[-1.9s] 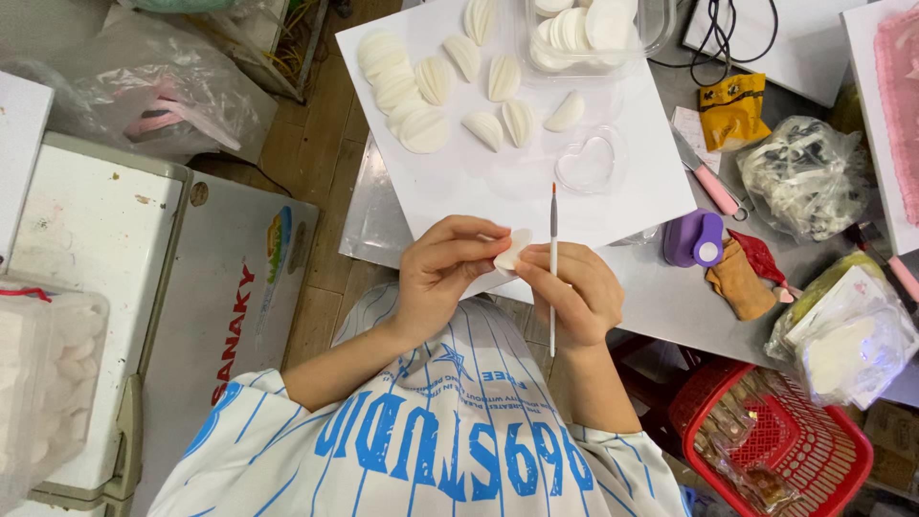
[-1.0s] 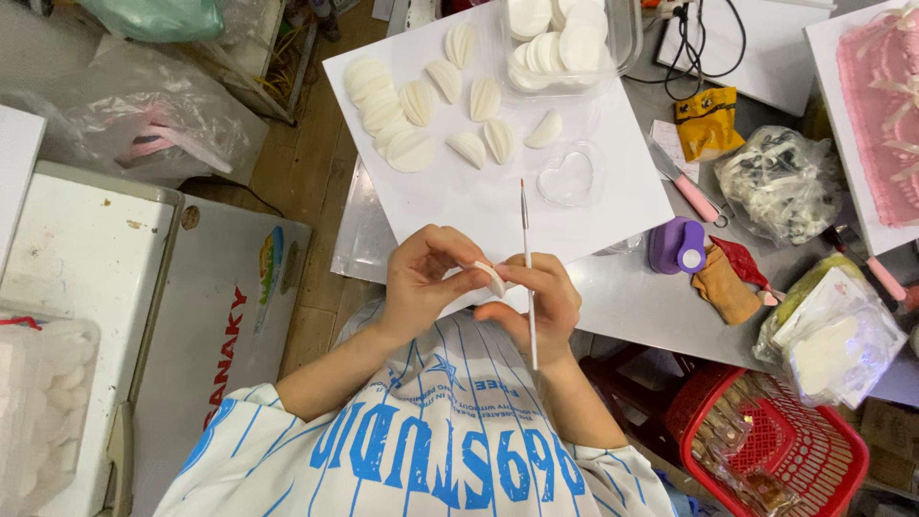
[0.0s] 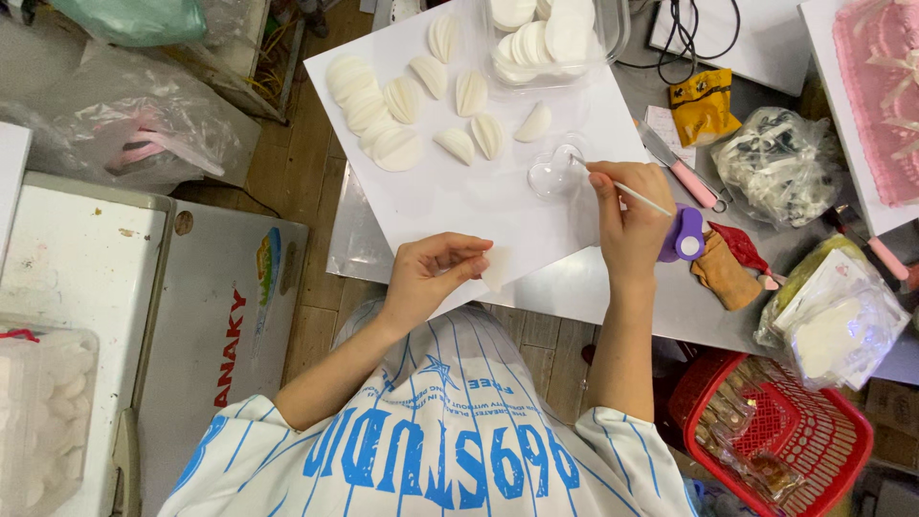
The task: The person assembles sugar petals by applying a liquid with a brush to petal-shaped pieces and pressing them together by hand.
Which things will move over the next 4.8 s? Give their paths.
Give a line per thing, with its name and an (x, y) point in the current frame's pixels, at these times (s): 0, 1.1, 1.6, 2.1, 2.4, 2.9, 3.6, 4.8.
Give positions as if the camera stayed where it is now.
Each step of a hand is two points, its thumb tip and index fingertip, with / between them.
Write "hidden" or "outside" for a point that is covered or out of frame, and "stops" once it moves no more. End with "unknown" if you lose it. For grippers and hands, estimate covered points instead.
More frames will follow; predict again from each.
thin white paintbrush: (622, 187) (589, 321) (535, 271) (591, 272) (604, 275) (546, 277) (539, 270) (537, 279)
folded white sugar petal: (495, 267) (475, 257) (502, 297) (562, 275) (575, 271) (496, 282) (486, 263) (483, 293)
thin white sugar petal: (396, 149) (396, 149) (396, 149) (423, 184) (439, 204) (464, 237) (479, 256) (477, 293)
left hand: (483, 264)/(489, 246) (461, 249)/(476, 235) (494, 285)/(495, 276) (413, 139)/(405, 134) (402, 129)/(387, 128) (459, 232)/(442, 236) (467, 262)/(456, 274) (482, 309)/(497, 280)
right hand: (595, 173)/(595, 172) (569, 323)/(536, 299) (501, 296)/(502, 264) (568, 278)/(574, 270) (583, 280)/(590, 263) (511, 281)/(524, 272) (500, 262)/(509, 248) (476, 316)/(507, 300)

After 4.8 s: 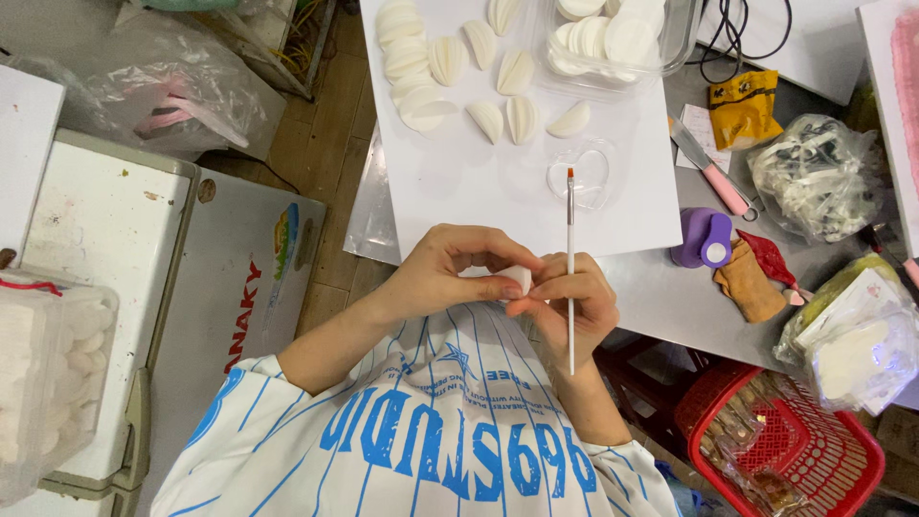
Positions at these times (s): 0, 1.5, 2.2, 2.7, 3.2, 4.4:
thin white paintbrush: (570, 270) (571, 276) (703, 167) (703, 186) (697, 195) (553, 242)
folded white sugar petal: (514, 280) (522, 296) (650, 155) (646, 169) (646, 173) (600, 200)
thin white sugar petal: hidden hidden (433, 127) (433, 127) (433, 122) (473, 179)
left hand: (512, 296)/(528, 268) (497, 288)/(508, 276) (428, 144)/(414, 111) (425, 139)/(416, 113) (425, 139)/(417, 120) (462, 181)/(455, 169)
right hand: (505, 303)/(537, 290) (539, 294)/(549, 285) (656, 156)/(675, 155) (671, 161)/(675, 173) (670, 167)/(673, 182) (526, 233)/(529, 221)

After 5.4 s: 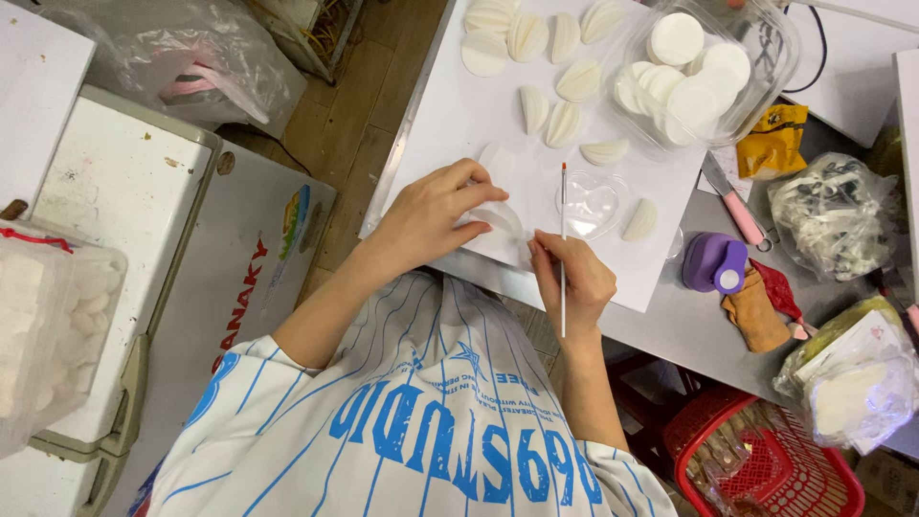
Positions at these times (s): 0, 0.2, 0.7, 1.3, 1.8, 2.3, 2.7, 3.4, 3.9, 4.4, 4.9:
thin white paintbrush: (563, 250) (559, 244) (576, 251) (575, 252) (595, 269) (565, 294) (669, 219) (682, 326) (647, 304) (703, 252) (662, 297)
thin white sugar petal: (498, 220) (512, 236) (536, 252) (542, 283) (544, 272) (523, 276) (484, 247) (511, 248) (526, 268) (535, 259) hidden
left hand: (487, 230)/(498, 198) (498, 230)/(491, 218) (534, 240)/(545, 209) (517, 276)/(529, 258) (526, 304)/(535, 259) (506, 303)/(513, 265) (471, 261)/(475, 241) (485, 250)/(493, 242) (500, 268)/(510, 258) (519, 276)/(525, 245) (521, 245)/(574, 203)
right hand: (536, 239)/(542, 234) (521, 247)/(535, 229) (551, 263)/(556, 251) (606, 292)/(574, 269) (560, 275)/(571, 261) (523, 302)/(542, 289) (647, 203)/(641, 203) (675, 333)/(649, 298) (644, 313)/(614, 285) (677, 227)/(668, 228) (648, 285)/(640, 268)

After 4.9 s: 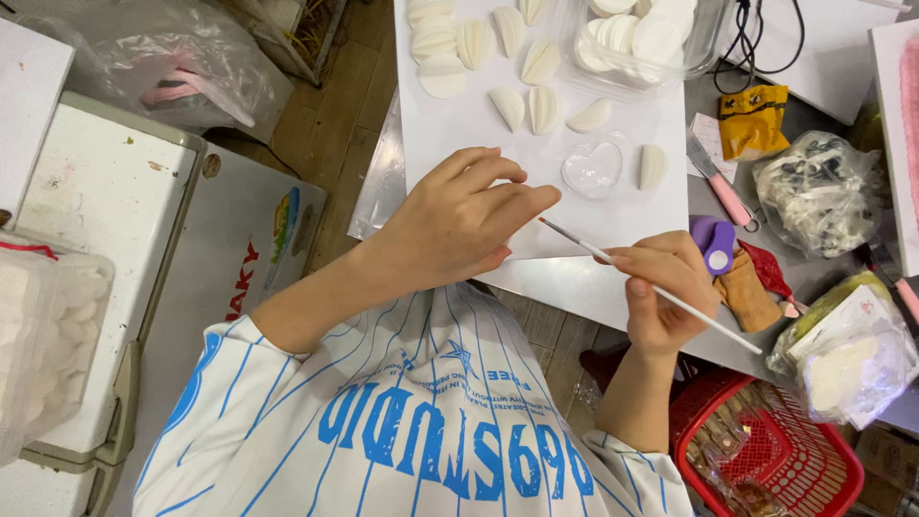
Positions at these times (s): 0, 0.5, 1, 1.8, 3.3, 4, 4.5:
thin white paintbrush: (646, 283) (629, 274) (631, 271) (587, 254) (654, 264) (573, 264) (581, 257)
thin white sugar petal: hidden hidden hidden (551, 258) (620, 253) (528, 261) (533, 242)
thin white sugar petal: hidden hidden hidden hidden (489, 210) (526, 223) (531, 229)
left hand: (506, 237)/(553, 192) (507, 239)/(554, 196) (508, 242)/(552, 195) (541, 283)/(543, 216) (485, 207)/(501, 189) (518, 222)/(503, 222) (525, 241)/(506, 239)
right hand: (631, 271)/(624, 256) (601, 259)/(597, 247) (606, 262)/(595, 251) (559, 264)/(568, 257) (628, 262)/(637, 263) (536, 271)/(553, 268) (538, 252)/(555, 249)

